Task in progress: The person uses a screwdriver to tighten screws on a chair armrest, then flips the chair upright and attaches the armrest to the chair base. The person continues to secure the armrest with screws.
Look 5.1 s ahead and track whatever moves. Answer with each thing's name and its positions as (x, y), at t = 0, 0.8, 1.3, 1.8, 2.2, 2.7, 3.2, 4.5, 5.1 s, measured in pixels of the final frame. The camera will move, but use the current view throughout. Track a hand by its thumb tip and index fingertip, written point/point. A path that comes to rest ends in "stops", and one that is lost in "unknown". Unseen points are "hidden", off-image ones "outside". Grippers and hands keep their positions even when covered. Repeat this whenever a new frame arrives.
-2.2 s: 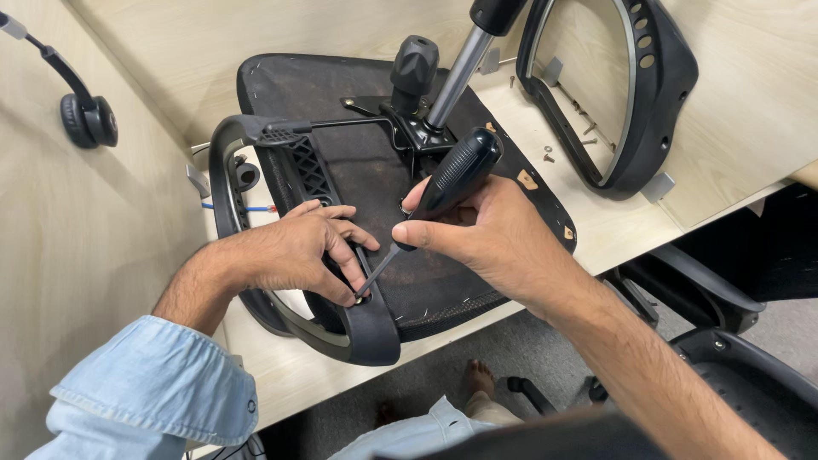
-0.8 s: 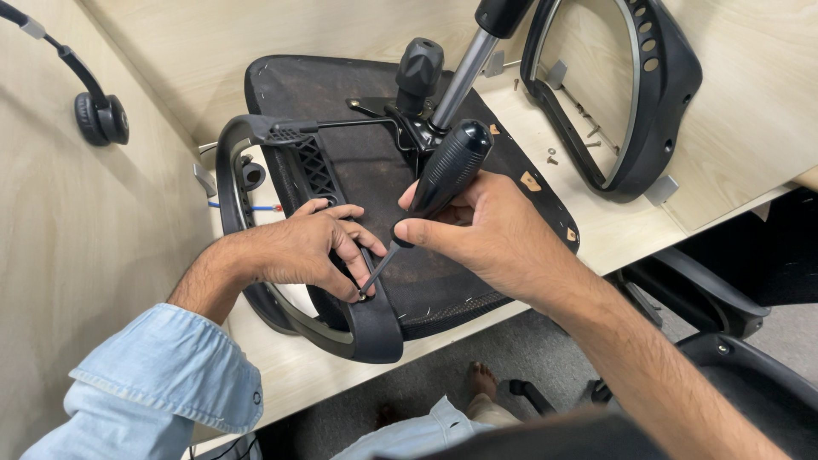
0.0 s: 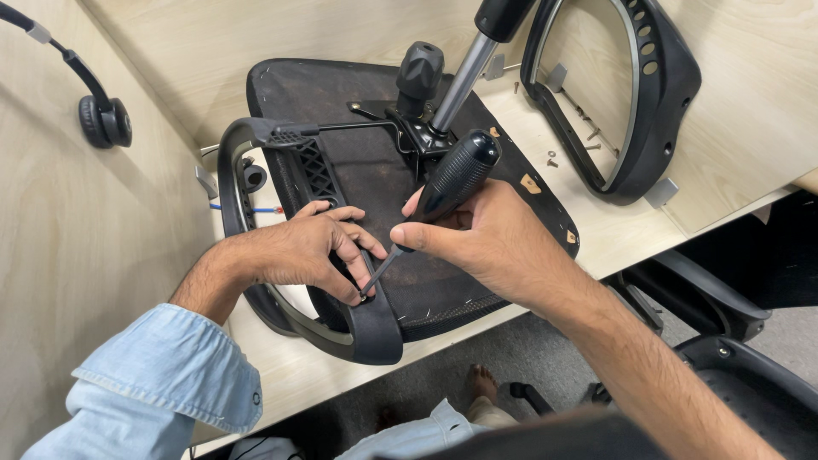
black-handled screwdriver: (442, 194) (430, 192) (428, 193) stops
left hand: (355, 315)/(362, 297) (388, 267)/(390, 262) (384, 274)/(386, 266) stops
right hand: (404, 238)/(410, 221) (404, 235)/(410, 187) (397, 241)/(403, 216) (400, 247)/(396, 207) (396, 248)/(393, 206) (396, 247)/(393, 205) (391, 244)/(394, 210) (387, 244)/(390, 212) (386, 250)/(392, 221)

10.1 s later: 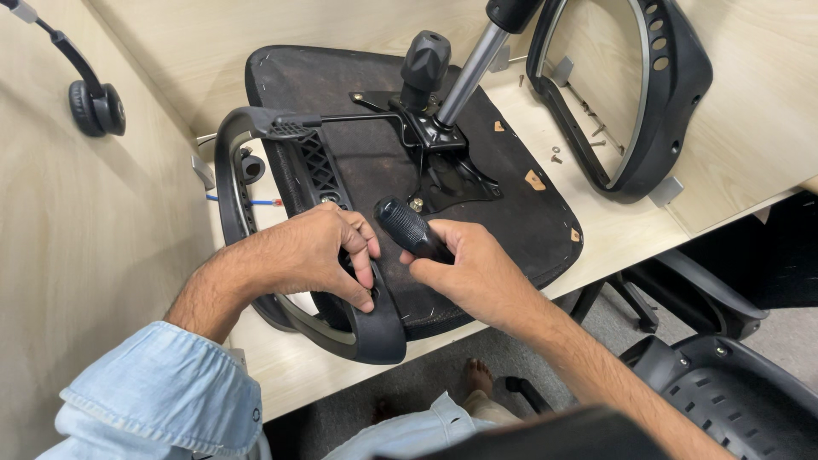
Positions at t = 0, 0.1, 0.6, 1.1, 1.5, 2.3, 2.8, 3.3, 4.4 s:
black-handled screwdriver: (414, 236) (416, 236) (416, 238) (415, 238) (414, 240) (441, 158) (396, 109) (388, 116) (385, 124)
small metal screw: (364, 293) (365, 293) (365, 293) (364, 292) (335, 259) (280, 198) hidden hidden hidden
left hand: (367, 314)/(362, 289) (363, 320)/(375, 285) (361, 320)/(376, 284) (365, 318)/(372, 282) (368, 315)/(360, 285) (275, 174)/(295, 177) (320, 201)/(334, 196) (322, 179)/(282, 186) (317, 202)/(328, 193)
right hand: (414, 269)/(408, 266) (415, 268)/(409, 264) (412, 269)/(408, 262) (409, 270)/(404, 265) (409, 271)/(406, 267) (427, 140)/(424, 153) (372, 113)/(385, 110) (365, 124)/(380, 113) (367, 157)/(368, 116)

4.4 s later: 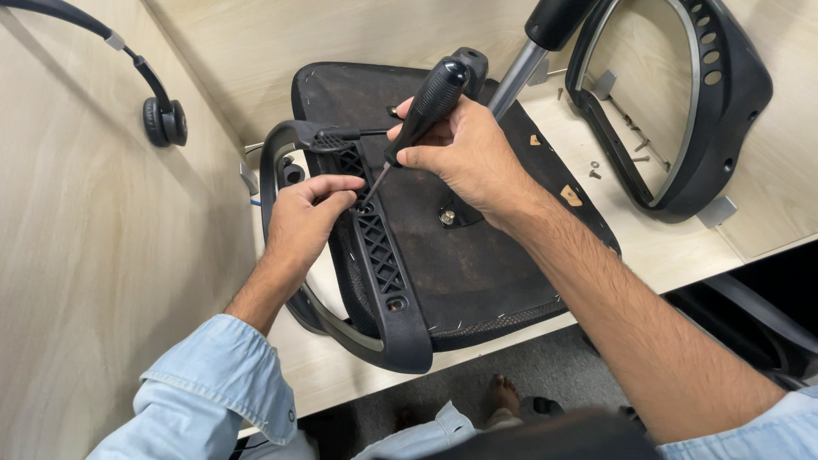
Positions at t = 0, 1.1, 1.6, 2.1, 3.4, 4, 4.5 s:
black-handled screwdriver: (419, 121) (404, 111) (413, 115) (411, 114) (406, 106) (409, 109) (414, 111)
left hand: (350, 197)/(360, 188) (382, 188)/(378, 180) (384, 190)/(379, 182) (381, 187)/(377, 181) (377, 175)/(379, 166) (380, 178)/(383, 168) (381, 182)/(380, 172)
right hand: (401, 154)/(402, 113) (383, 150)/(397, 128) (383, 155)/(400, 133) (383, 156)/(399, 135) (392, 148)/(398, 124) (385, 143)/(391, 108) (382, 146)/(400, 116)

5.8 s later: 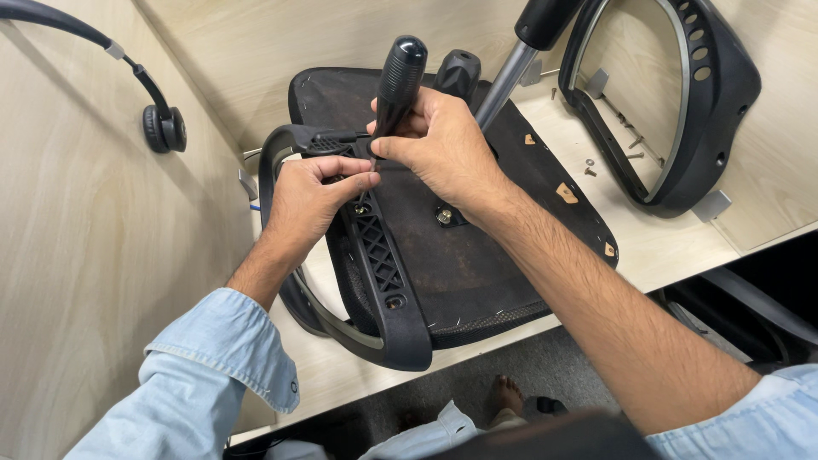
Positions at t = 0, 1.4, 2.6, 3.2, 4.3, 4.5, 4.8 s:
black-handled screwdriver: (394, 102) (414, 109) (413, 106) (417, 108) (427, 104) (424, 104) (420, 115)
left hand: (373, 181)/(372, 173) (355, 208)/(357, 199) (361, 211)/(349, 203) (355, 212)/(355, 201) stops
right hand: (373, 141)/(377, 111) (384, 148)/(398, 129) (388, 135)/(398, 118) (392, 148)/(407, 139) (404, 130)/(414, 99) (400, 133)/(410, 104) (399, 152)/(397, 117)

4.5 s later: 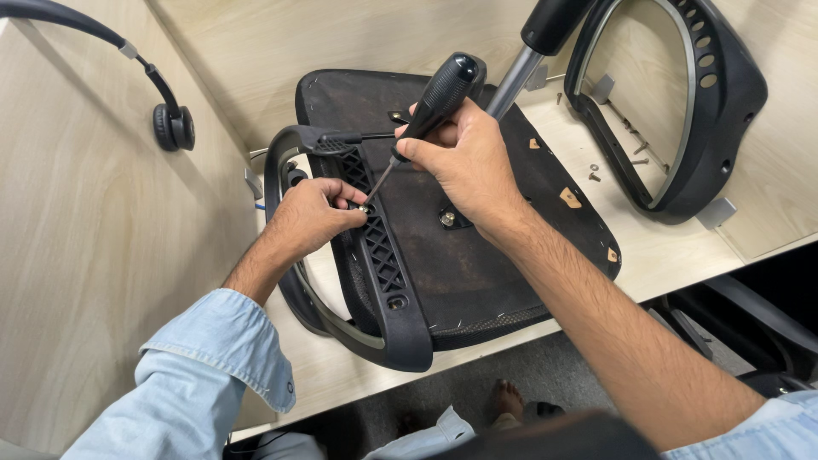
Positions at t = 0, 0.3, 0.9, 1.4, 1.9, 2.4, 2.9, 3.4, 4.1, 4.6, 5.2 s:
black-handled screwdriver: (429, 115) (425, 125) (410, 112) (396, 109) (408, 110) (414, 118) (417, 123) (425, 121) (410, 128) (417, 127) (421, 123)
left hand: (360, 222)/(360, 206) (359, 220)/(358, 207) (373, 198)/(379, 192) (376, 219)/(373, 191) (368, 222)/(362, 206) (364, 220)/(358, 207) (361, 218)/(361, 205) (362, 218)/(364, 202) (362, 218)/(353, 208) stops
right hand: (406, 143)/(416, 115) (404, 161)/(403, 127) (387, 148)/(398, 122) (389, 149)/(387, 116) (387, 147)/(390, 111) (387, 158)/(405, 143) (392, 167)/(403, 155) (394, 156)/(404, 134) (386, 164)/(389, 147) (388, 163)/(393, 140) (396, 160)/(408, 139)

